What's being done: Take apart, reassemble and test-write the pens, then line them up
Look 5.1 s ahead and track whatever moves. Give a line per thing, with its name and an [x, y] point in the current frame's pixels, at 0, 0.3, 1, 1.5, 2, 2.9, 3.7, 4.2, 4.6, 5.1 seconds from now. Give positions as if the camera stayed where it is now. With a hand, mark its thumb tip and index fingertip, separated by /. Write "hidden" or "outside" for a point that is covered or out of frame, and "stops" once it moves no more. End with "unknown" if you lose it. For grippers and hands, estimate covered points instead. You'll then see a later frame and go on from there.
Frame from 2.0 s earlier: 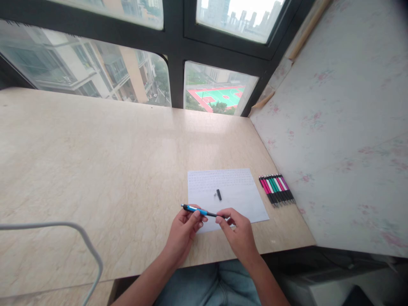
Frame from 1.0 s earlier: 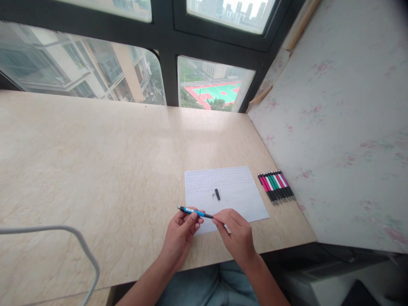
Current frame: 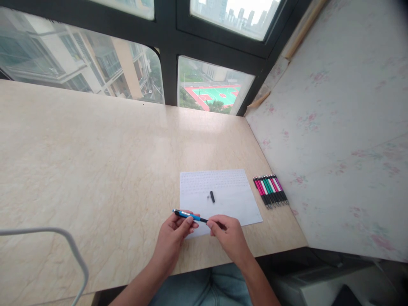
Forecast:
black pen grip sleeve: [212, 196] [212, 196] [212, 196] [212, 196] [212, 196] [212, 196] [212, 196] [213, 197] [221, 206] [218, 218]
left hand: [194, 218]/[191, 215] [193, 217]/[190, 215] [194, 219]/[192, 216] [196, 222]/[194, 218] [193, 220]/[192, 216] [196, 223]/[194, 218] [196, 224]/[195, 220] [190, 215]/[188, 211] [187, 213]/[186, 208] [188, 213]/[186, 208]
right hand: [210, 221]/[207, 229] [212, 224]/[207, 222] [211, 227]/[210, 222] [212, 225]/[211, 223] [213, 221]/[214, 232] [215, 218]/[216, 239] [212, 219]/[215, 242] [215, 202]/[215, 190] [226, 208]/[222, 204] [223, 219]/[217, 217]

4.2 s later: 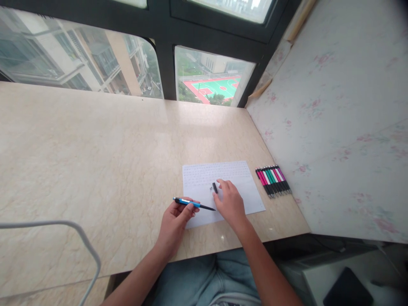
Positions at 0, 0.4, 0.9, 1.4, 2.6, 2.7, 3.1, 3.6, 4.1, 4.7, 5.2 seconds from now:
black pen grip sleeve: [215, 188] [223, 196] [220, 207] [212, 210] [202, 200] [202, 201] [207, 205] [211, 210] [210, 208] [209, 208] [209, 213]
small silver pen tip cone: [211, 189] [211, 189] [211, 189] [211, 189] [217, 202] [216, 203] [214, 205] [219, 212] hidden hidden hidden
right hand: [218, 193]/[217, 182] [228, 198]/[224, 194] [226, 208]/[219, 206] [218, 211]/[215, 206] [219, 203]/[217, 202] [219, 205]/[218, 203] [216, 208]/[215, 206] [221, 203]/[218, 202] [220, 204]/[217, 219] [218, 207]/[217, 220] [215, 212]/[211, 216]

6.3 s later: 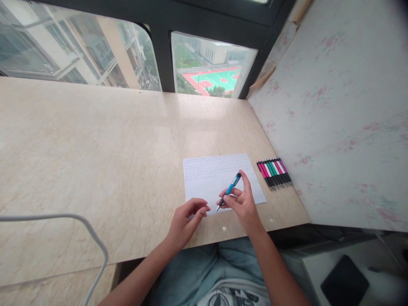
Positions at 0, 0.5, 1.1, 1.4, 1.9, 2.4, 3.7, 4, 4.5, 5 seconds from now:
blue pen: [229, 190] [234, 188] [233, 188] [234, 188] [233, 189] [234, 188] [236, 176] stops
small silver pen tip cone: [217, 209] [222, 205] [221, 203] [221, 202] [221, 203] [222, 203] hidden hidden hidden [218, 176]
right hand: [226, 196]/[241, 172] [232, 193]/[247, 174] [232, 192]/[246, 174] [232, 192]/[248, 174] [231, 193]/[247, 174] [231, 192]/[249, 175] [222, 168]/[221, 175] [222, 169]/[225, 179] stops

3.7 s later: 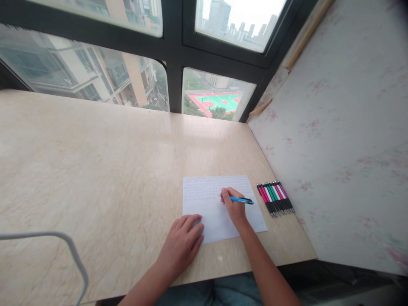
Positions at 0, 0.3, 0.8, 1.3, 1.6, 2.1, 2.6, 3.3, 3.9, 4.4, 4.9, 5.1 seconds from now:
blue pen: [237, 200] [235, 199] [234, 198] [234, 199] [234, 199] [234, 198] [235, 199] [234, 198] [240, 198] [242, 200] [244, 210] [246, 210]
black pen grip sleeve: hidden hidden hidden hidden hidden hidden hidden hidden hidden [232, 206] [239, 223] [239, 223]
small silver pen tip cone: hidden hidden hidden [218, 198] [219, 198] [219, 197] [220, 197] [220, 198] [223, 197] [226, 208] [237, 232] [238, 231]
right hand: [224, 190]/[222, 198] [223, 191]/[226, 202] [222, 191]/[226, 202] [222, 192]/[226, 202] [223, 192]/[226, 202] [223, 191]/[227, 202] [224, 191]/[227, 202] [224, 191]/[227, 202] [228, 190]/[229, 200] [230, 194]/[232, 187] [238, 205]/[249, 191] [238, 206]/[251, 192]

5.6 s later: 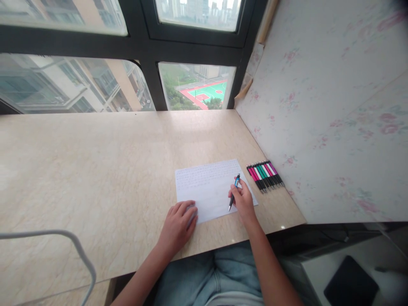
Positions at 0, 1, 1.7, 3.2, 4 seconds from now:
blue pen: [235, 191] [242, 187] [250, 175] [253, 179] [253, 179]
black pen grip sleeve: [231, 202] hidden hidden [259, 187] [259, 187]
small silver pen tip cone: [229, 209] hidden hidden [262, 193] [262, 193]
right hand: [232, 185]/[234, 179] [242, 190]/[242, 186] [256, 184]/[254, 182] [225, 201]/[220, 202] [226, 201]/[221, 202]

